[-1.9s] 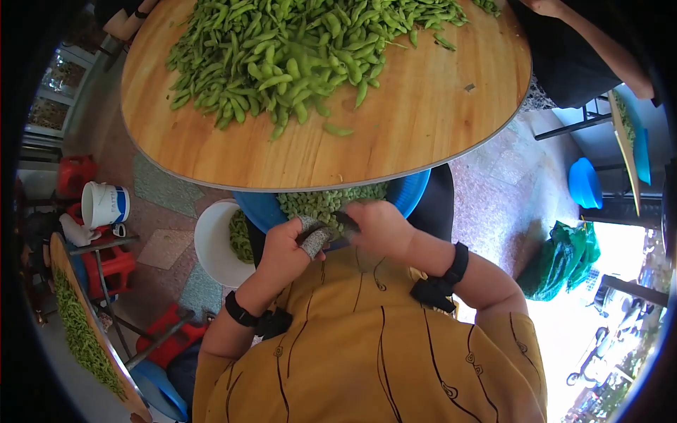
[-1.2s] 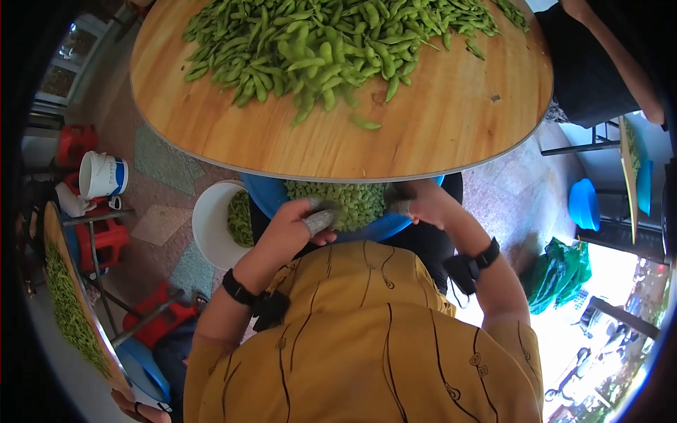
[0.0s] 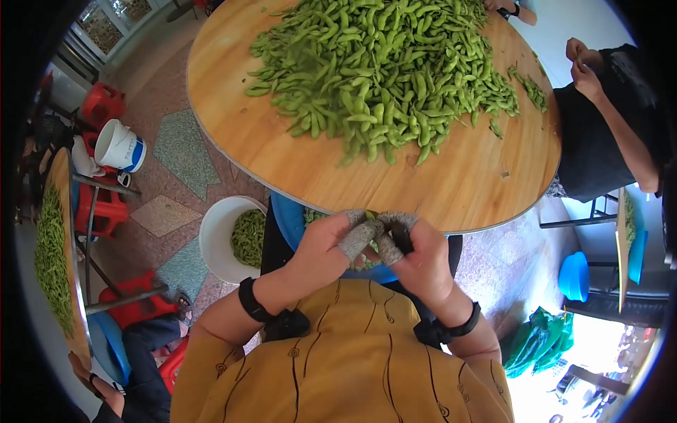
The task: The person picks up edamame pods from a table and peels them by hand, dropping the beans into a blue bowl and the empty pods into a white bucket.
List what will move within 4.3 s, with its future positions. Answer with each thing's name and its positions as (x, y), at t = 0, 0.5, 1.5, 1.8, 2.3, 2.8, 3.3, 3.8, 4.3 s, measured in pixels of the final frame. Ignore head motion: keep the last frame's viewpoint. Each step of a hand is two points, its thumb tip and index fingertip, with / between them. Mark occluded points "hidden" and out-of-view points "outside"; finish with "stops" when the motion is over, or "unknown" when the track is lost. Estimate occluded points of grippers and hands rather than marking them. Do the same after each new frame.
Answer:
green edamame pod: (371, 216) (371, 228) (367, 227) (376, 235) (338, 242) hidden hidden hidden hidden
green edamame pod: (424, 154) (424, 154) (424, 154) (424, 154) (424, 154) (428, 152) (396, 192) (391, 202) (379, 212)
left hand: (370, 233)/(378, 227) (369, 244)/(371, 243) (358, 228)/(364, 226) (368, 249)/(380, 239) (327, 249)/(339, 238) (243, 236)/(242, 223) (395, 212)/(402, 207) (372, 219)/(375, 204) (380, 230)/(368, 221)
right hand: (383, 239)/(385, 219) (393, 259)/(387, 240) (390, 253)/(377, 230) (387, 246)/(393, 222) (385, 261)/(390, 248) (424, 161)/(438, 155) (406, 222)/(410, 200) (402, 230)/(391, 208) (398, 236)/(381, 213)

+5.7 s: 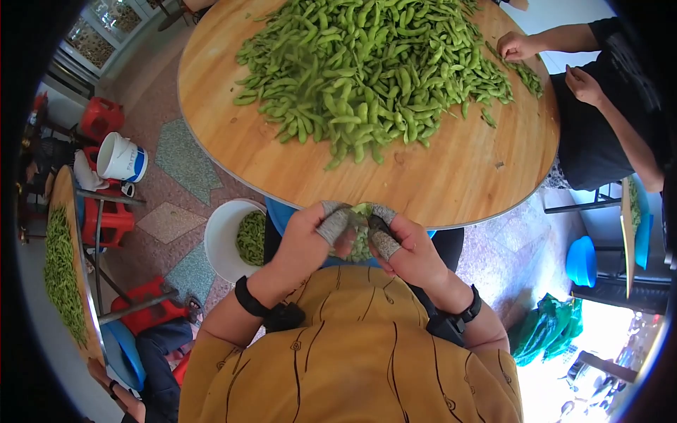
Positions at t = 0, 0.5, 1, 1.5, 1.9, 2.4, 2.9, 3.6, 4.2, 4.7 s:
green edamame pod: (362, 210) (360, 246) (303, 237) hidden hidden hidden hidden hidden hidden hidden
green edamame pod: hidden hidden hidden hidden (340, 148) (367, 205) (363, 203) (361, 206) (366, 223) (273, 232)
left hand: (349, 221)/(350, 214) (347, 256)/(359, 248) (292, 253)/(303, 237) (323, 151)/(329, 131) (329, 166)/(330, 150) (358, 223)/(362, 210) (357, 220)/(359, 208) (351, 220)/(345, 206) (352, 240)/(362, 225) (264, 246)/(269, 231)
right hand: (374, 237)/(361, 218) (369, 259)/(380, 242) (363, 259)/(365, 246) (366, 256)/(362, 240) (364, 198)/(367, 190) (384, 205)/(375, 190) (381, 233)/(366, 205) (371, 226)/(355, 218) (367, 237)/(374, 209) (354, 261)/(348, 242)

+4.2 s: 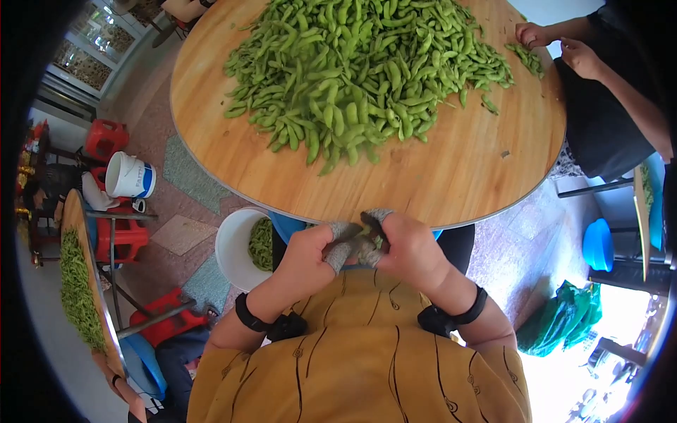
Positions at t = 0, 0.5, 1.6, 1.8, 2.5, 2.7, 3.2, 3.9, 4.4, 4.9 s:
green edamame pod: (364, 228) (273, 243) hidden hidden hidden hidden hidden hidden hidden hidden
green edamame pod: hidden hidden (357, 188) (356, 194) (361, 213) (357, 216) (363, 209) (368, 225) (364, 231) (365, 221)
left hand: (350, 248)/(360, 231) (265, 257)/(270, 241) (357, 207)/(363, 189) (353, 212)/(364, 200) (361, 236)/(363, 230) (363, 223)/(369, 222) (364, 229)/(370, 211) (378, 236)/(379, 191) (363, 218)/(374, 198) (360, 224)/(370, 201)
right hand: (366, 243)/(371, 214) (355, 268)/(347, 250) (390, 212)/(386, 189) (385, 223)/(374, 193) (382, 234)/(361, 210) (372, 235)/(353, 206) (380, 229)/(367, 200) (373, 222)/(365, 223) (374, 214)/(365, 212) (375, 216)/(368, 211)

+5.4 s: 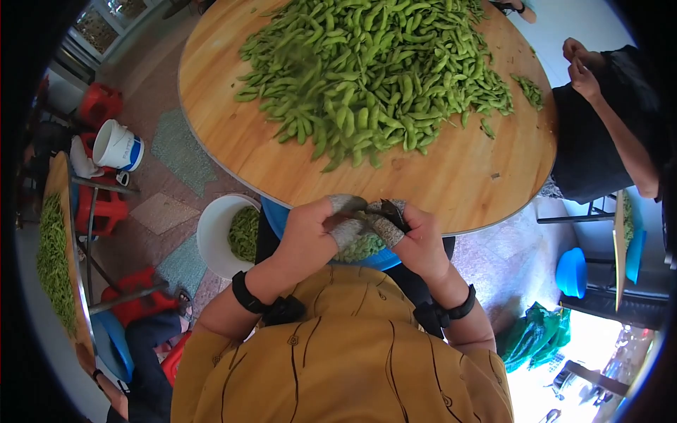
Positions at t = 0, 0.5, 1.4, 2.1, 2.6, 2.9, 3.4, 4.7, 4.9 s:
green edamame pod: hidden (410, 146) (365, 203) (364, 212) (370, 215) (373, 200) (371, 208) (347, 230) (346, 234)
left hand: (358, 224)/(363, 203) (222, 234)/(216, 216) (355, 223)/(362, 211) (349, 226)/(355, 212) (356, 231)/(360, 218) (350, 222)/(357, 210) (354, 229)/(358, 214) (330, 242)/(343, 227) (328, 246)/(341, 227)
right hand: (378, 223)/(376, 211) (409, 155)/(418, 145) (384, 232)/(375, 210) (381, 229)/(367, 203) (385, 227)/(369, 213) (385, 224)/(372, 206) (387, 234)/(372, 206) (359, 247)/(369, 228) (364, 248)/(368, 231)

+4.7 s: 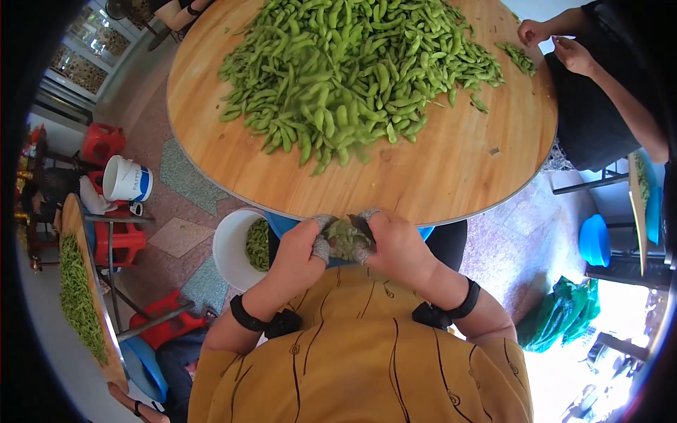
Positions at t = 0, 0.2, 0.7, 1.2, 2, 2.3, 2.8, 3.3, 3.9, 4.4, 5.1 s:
green edamame pod: (342, 231) (341, 235) (322, 218) (347, 189) hidden hidden hidden hidden hidden hidden hidden
green edamame pod: hidden hidden (391, 126) (382, 207) (345, 234) (348, 214) (351, 216) (349, 219) (353, 223) (342, 238) hidden
left hand: (326, 245)/(337, 228) (325, 249)/(336, 228) (333, 244)/(342, 202) (356, 205)/(360, 190) (333, 245)/(334, 227) (345, 235)/(350, 226) (341, 231)/(339, 217) (345, 230)/(338, 224) (343, 233)/(350, 232) (324, 257)/(332, 246) (243, 264)/(240, 250)
right hand: (357, 246)/(364, 226) (361, 247)/(361, 229) (390, 135)/(399, 127) (380, 202)/(379, 197) (354, 226)/(350, 210) (371, 241)/(357, 222) (365, 233)/(348, 210) (363, 236)/(346, 219) (374, 239)/(361, 226) (360, 254)/(370, 243) (348, 189)/(358, 175)

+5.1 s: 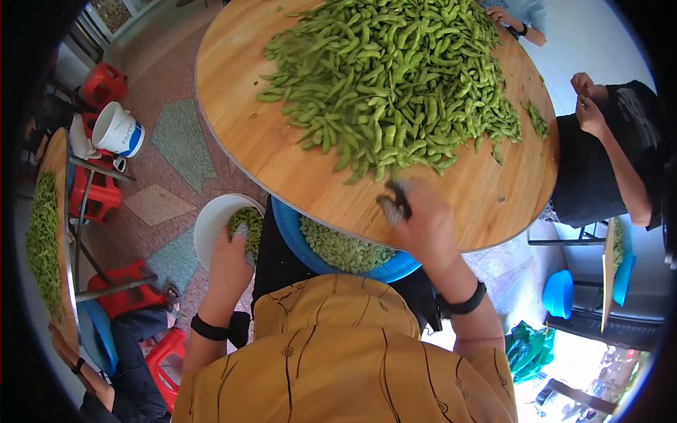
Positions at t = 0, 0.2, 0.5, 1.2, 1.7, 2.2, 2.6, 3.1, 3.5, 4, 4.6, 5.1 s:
green edamame pod: hidden (381, 161) (389, 192) (385, 211) (382, 233) (377, 235) (371, 248) (366, 259) (364, 247) (364, 242) (364, 248) (354, 269)
left hand: (244, 254)/(245, 239) (276, 238)/(274, 222) (363, 209)/(370, 200) (377, 226)/(379, 220) (374, 250)/(373, 243) (365, 250)/(373, 241) (360, 261)/(366, 258) (354, 263)/(353, 272) (355, 252)/(358, 254) (355, 249)/(358, 234) (356, 256)/(357, 252) (355, 281)/(358, 270)
right hand: (387, 206)/(399, 196) (385, 162)/(394, 149) (401, 195)/(403, 184) (398, 242)/(390, 210) (396, 245)/(378, 229) (390, 256)/(375, 241) (372, 265)/(368, 254) (372, 264)/(374, 268) (372, 257)/(372, 251) (373, 247)/(369, 246) (377, 255)/(381, 240) (359, 274)/(367, 262)

